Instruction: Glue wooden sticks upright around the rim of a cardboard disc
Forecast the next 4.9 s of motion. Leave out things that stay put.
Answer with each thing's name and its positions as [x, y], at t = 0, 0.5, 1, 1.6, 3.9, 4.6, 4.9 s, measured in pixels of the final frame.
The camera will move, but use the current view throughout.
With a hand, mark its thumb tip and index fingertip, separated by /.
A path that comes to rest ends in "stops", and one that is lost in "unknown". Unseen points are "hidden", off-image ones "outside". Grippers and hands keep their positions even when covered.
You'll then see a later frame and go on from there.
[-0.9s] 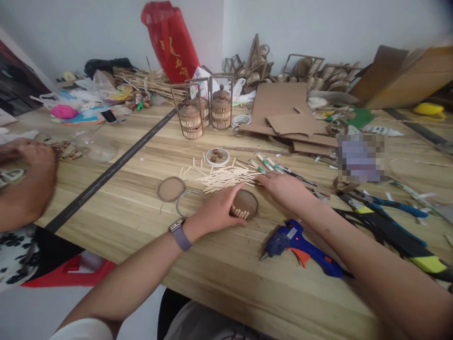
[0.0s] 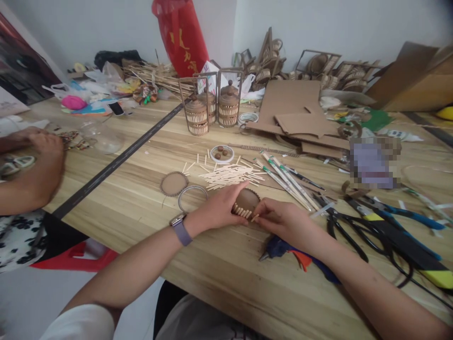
blue hot glue gun: [283, 246] [283, 246] [283, 246] [283, 246] [321, 223] [303, 236] [298, 238]
right hand: [258, 218]/[257, 221] [257, 217]/[255, 220] [256, 216]/[254, 220] [255, 214]/[254, 219] [306, 225]/[304, 237] [286, 240]/[284, 243] [283, 242]/[284, 239]

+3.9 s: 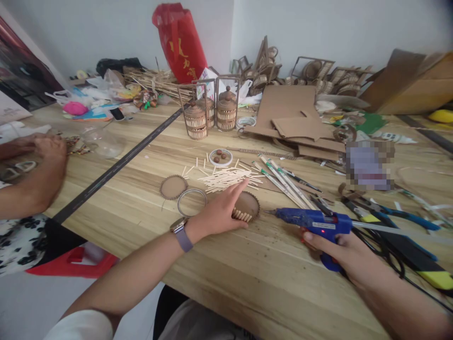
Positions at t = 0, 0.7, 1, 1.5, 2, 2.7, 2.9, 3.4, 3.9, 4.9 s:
blue hot glue gun: [319, 225] [301, 238] [296, 240] [295, 239] [295, 239] [295, 239] [295, 239] [310, 228] [299, 233] [279, 243]
right hand: [304, 227]/[303, 239] [285, 242]/[283, 246] [282, 244]/[283, 242] [281, 241]/[281, 239] [282, 242]/[280, 238] [281, 243]/[280, 242] [281, 242]/[280, 241] [289, 233]/[291, 239] unknown

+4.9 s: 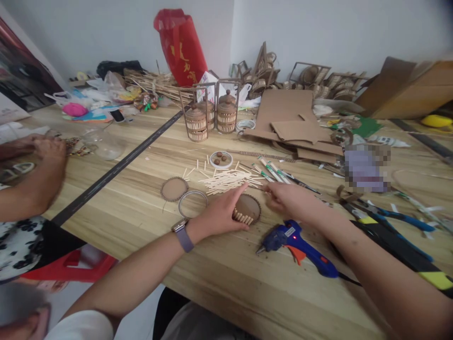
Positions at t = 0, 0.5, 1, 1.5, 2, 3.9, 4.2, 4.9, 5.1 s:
short wooden stick: [260, 188] [257, 222] [253, 220] [252, 220] [252, 220] hidden hidden hidden hidden
right hand: [274, 200]/[266, 198] [259, 220]/[256, 225] stops

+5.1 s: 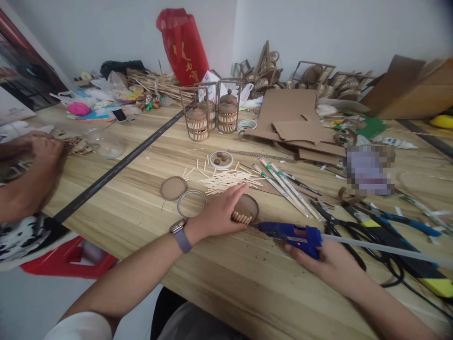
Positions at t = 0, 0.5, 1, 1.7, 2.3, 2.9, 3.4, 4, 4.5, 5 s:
blue hot glue gun: [296, 236] [295, 236] [293, 238] [293, 238] [297, 235] [292, 244] [271, 250] stops
short wooden stick: hidden hidden hidden hidden hidden hidden hidden hidden [252, 172] [258, 220]
right hand: [286, 245]/[283, 250] [286, 244]/[281, 248] [286, 244]/[279, 247] [285, 244]/[279, 246] [285, 240]/[280, 240] [290, 236]/[300, 253] unknown

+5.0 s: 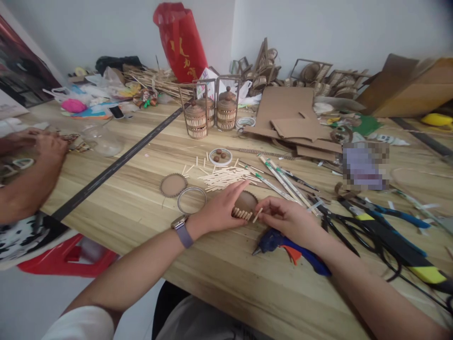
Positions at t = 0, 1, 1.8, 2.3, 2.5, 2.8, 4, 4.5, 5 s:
blue hot glue gun: [285, 244] [285, 244] [285, 244] [285, 244] [285, 244] [285, 244] [285, 234] [307, 221] [294, 227]
left hand: [246, 222]/[251, 181] [248, 223]/[252, 181] [247, 225]/[253, 182] [252, 245]/[255, 184] [252, 242]/[254, 183] [251, 226]/[252, 181] [248, 228]/[249, 180] [245, 222]/[249, 178] unknown
right hand: [258, 216]/[257, 216] [256, 216]/[252, 219] [257, 216]/[253, 219] [257, 216]/[255, 219] [258, 217]/[254, 220] [255, 218]/[250, 216] [293, 243]/[290, 241] [292, 230]/[289, 234] [281, 235]/[280, 238]

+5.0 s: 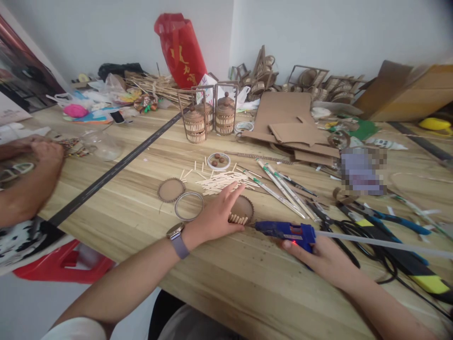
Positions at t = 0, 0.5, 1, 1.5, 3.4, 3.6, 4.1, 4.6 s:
short wooden stick: hidden hidden hidden hidden hidden hidden [246, 175] [252, 217]

